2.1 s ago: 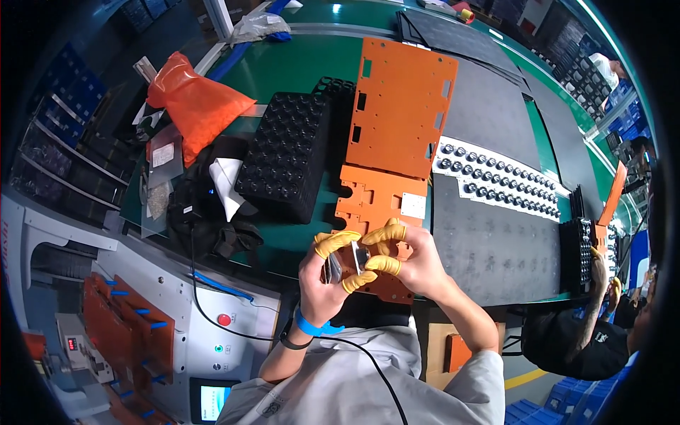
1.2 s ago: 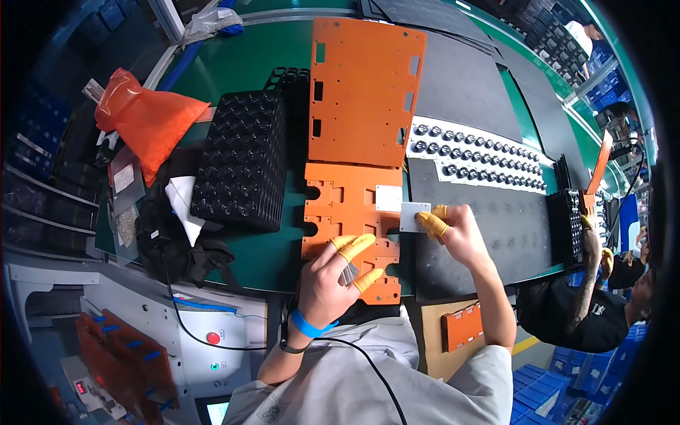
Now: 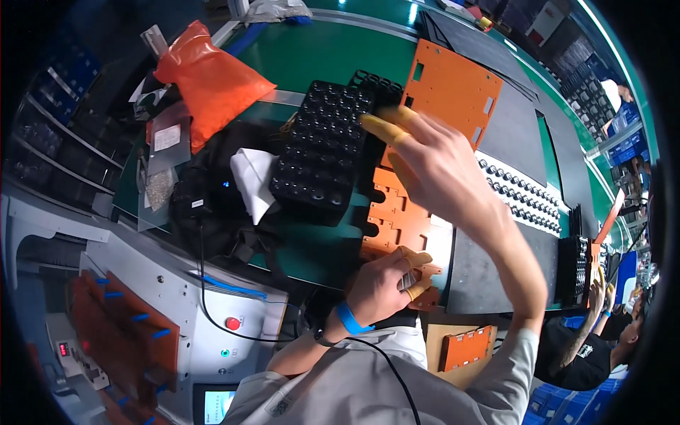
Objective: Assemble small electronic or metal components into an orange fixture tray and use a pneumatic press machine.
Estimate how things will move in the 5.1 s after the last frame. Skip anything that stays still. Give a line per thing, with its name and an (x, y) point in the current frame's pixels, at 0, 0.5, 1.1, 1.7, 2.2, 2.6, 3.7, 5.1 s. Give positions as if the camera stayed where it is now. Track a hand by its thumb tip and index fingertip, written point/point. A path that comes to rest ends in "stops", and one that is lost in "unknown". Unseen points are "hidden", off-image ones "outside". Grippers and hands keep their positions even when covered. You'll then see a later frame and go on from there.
black perforated plastic tray: (322, 141) (327, 150) (327, 147) (326, 5) (355, 64) (360, 73) (365, 82) (365, 82)
small square metal plate: (408, 280) (411, 277) (409, 274) (404, 274) (402, 276) (404, 277) (385, 269) (383, 270)
left hand: (430, 283)/(431, 261) (429, 279)/(425, 258) (429, 277)/(424, 257) (426, 275)/(425, 256) (423, 276)/(421, 257) (424, 277)/(422, 258) (409, 260)/(399, 258) (370, 235)/(407, 238)
right hand: (398, 157)/(383, 132) (356, 149)/(321, 138) (349, 146)/(308, 142) (338, 50)/outside (362, 95)/(372, 45) (371, 105)/(378, 80) (383, 112)/(375, 77) (415, 268)/(418, 249)

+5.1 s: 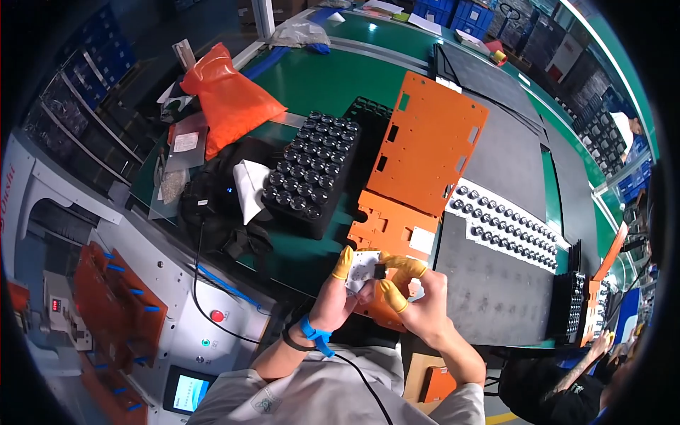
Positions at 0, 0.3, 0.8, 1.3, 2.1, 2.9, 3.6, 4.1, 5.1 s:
small square metal plate: (364, 267) (376, 268) (397, 273) (398, 279) (423, 284) (405, 304) (406, 304) (421, 301) hidden
small square metal plate: (354, 283) (360, 282) (369, 281) (371, 285) (380, 285) (321, 265) (333, 273) (347, 276) (310, 281)
small round black lens: (380, 272) (389, 273) (402, 282) (402, 286) (418, 280) hidden hidden hidden hidden
left hand: (344, 249)/(381, 256) (361, 257)/(385, 251) (395, 282)/(395, 250) (397, 294)/(394, 258) (401, 285)/(394, 260) (344, 258)/(340, 241) (350, 263)/(344, 238) (365, 267)/(356, 240) (318, 292)/(323, 262)
right hand: (382, 283)/(387, 266) (393, 286)/(390, 264) (407, 292)/(406, 276) (401, 296)/(407, 279) (415, 288)/(426, 272) (408, 306)/(411, 316) (411, 305)/(415, 310) (431, 304)/(428, 306) (323, 208)/(341, 196)

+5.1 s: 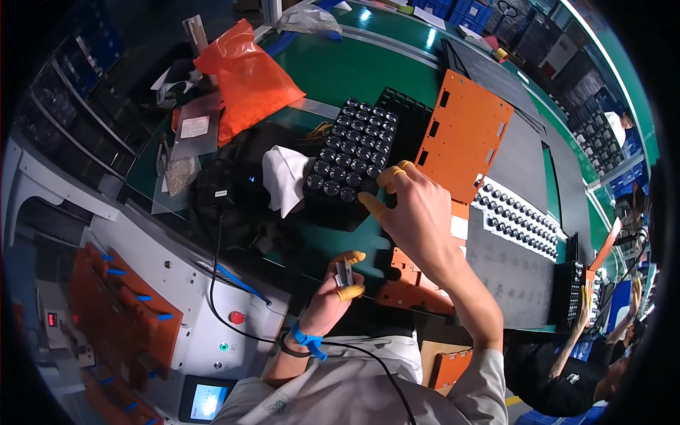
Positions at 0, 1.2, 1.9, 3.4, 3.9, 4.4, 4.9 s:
small square metal plate: hidden (408, 279) (412, 285) (418, 281) (440, 285) (433, 245) (412, 210)
small square metal plate: (343, 274) (378, 288) (382, 293) (385, 287) (396, 284) (392, 253) (390, 245)
small round black lens: (369, 186) (406, 278) (409, 282) (408, 277) (427, 279) hidden hidden
left hand: (354, 285)/(355, 253) (410, 302)/(402, 260) (411, 302)/(409, 267) (416, 299)/(400, 261) (427, 293)/(417, 262) (416, 243)/(407, 238) (391, 212)/(383, 207)
right hand: (367, 199)/(385, 186) (416, 280)/(408, 276) (411, 283)/(408, 284) (404, 314)/(415, 284) (421, 290)/(437, 271) (419, 282)/(429, 251) (417, 281)/(421, 256)

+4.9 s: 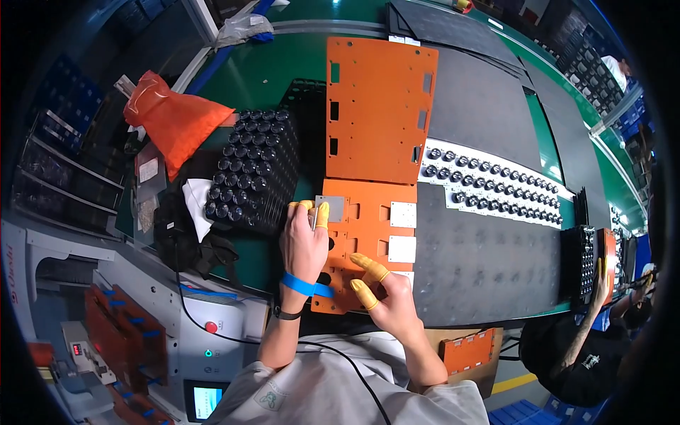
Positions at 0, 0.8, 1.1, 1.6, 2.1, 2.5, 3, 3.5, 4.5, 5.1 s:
small square metal plate: hidden hidden hidden hidden (298, 275) (289, 277) (307, 288) (306, 280) (322, 262) (335, 243)
small square metal plate: (317, 248) (325, 233) (312, 260) (292, 286) (283, 282) hidden hidden hidden hidden hidden
small round black lens: hidden hidden hidden (269, 182) (275, 184) (304, 281) (317, 283) (314, 278) hidden hidden
left hand: (320, 212)/(313, 207) (330, 232)/(317, 219) (328, 253)/(315, 248) (299, 295)/(299, 269) (291, 285)/(312, 257) (275, 293)/(305, 247) (306, 310)/(318, 255) (322, 295)/(320, 250) (320, 259)/(305, 251) (329, 241)/(316, 245)
right hand: (354, 284)/(355, 256) (350, 290)/(349, 264) (338, 290)/(337, 269) (272, 191)/(280, 175) (277, 198)/(286, 184) (309, 289)/(312, 269) (322, 293)/(321, 275) (325, 298)/(323, 273) (353, 275)/(358, 243) (354, 274)/(363, 240)

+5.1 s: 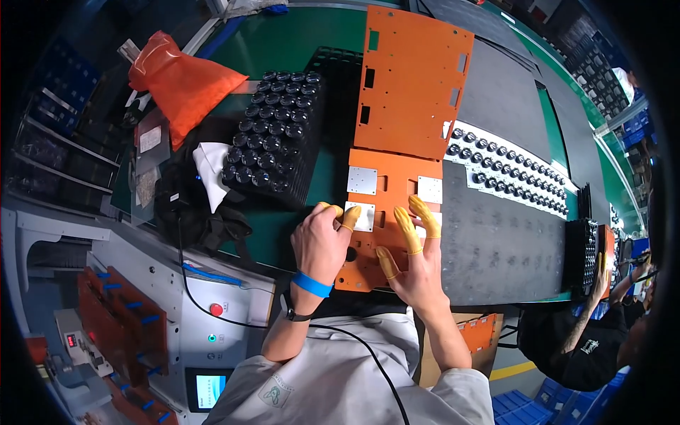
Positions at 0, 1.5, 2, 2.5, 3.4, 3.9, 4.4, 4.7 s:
small square metal plate: hidden (314, 272) (325, 271) (331, 273) (351, 276) (353, 288) (347, 260) (345, 254)
small round black lens: hidden (342, 230) (341, 273) (339, 273) (354, 266) (357, 280) hidden hidden
left hand: (352, 214)/(337, 219) (296, 251)/(338, 226) (292, 256)/(347, 233) (318, 266)/(346, 253) (326, 258)/(360, 245) (357, 292)/(354, 264) (339, 259)/(328, 249) (335, 250)/(323, 250)
right hand: (379, 250)/(395, 212) (347, 242)/(356, 221) (347, 282)/(343, 263) (345, 280)/(345, 260) (360, 277)/(366, 265) (366, 283)/(367, 269) (374, 269)/(378, 249) (380, 263)/(384, 248)

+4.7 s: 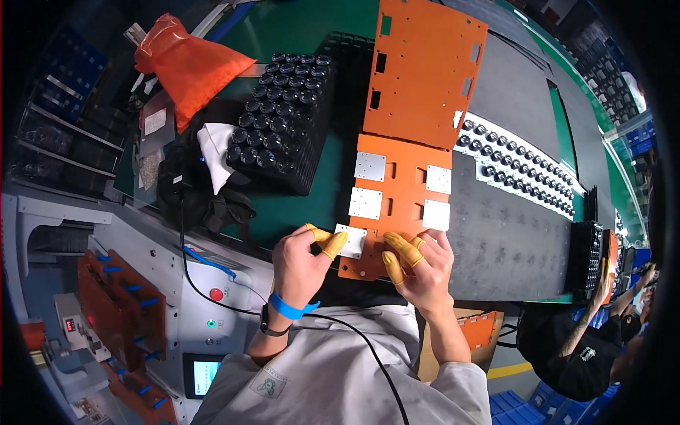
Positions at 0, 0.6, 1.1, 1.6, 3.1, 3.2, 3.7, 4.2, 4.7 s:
orange hinged fixture tray: (408, 139) (408, 139) (400, 201) (398, 207) (141, 356) (135, 386) (130, 390) (126, 381) (128, 380)
left hand: (339, 237)/(328, 236) (358, 238)/(340, 239) (367, 267)/(336, 245) (361, 277)/(336, 254) outside/(162, 414) outside outside (140, 423)/(134, 415) (133, 414)/(150, 423)
right hand: (385, 253)/(390, 236) (464, 124)/(500, 95) (473, 169)/(479, 139) (413, 305)/(450, 216) (207, 389)/(178, 366) (204, 373)/(187, 361) (207, 347)/(196, 343) (223, 345)/(212, 341) (236, 342)/(227, 338)

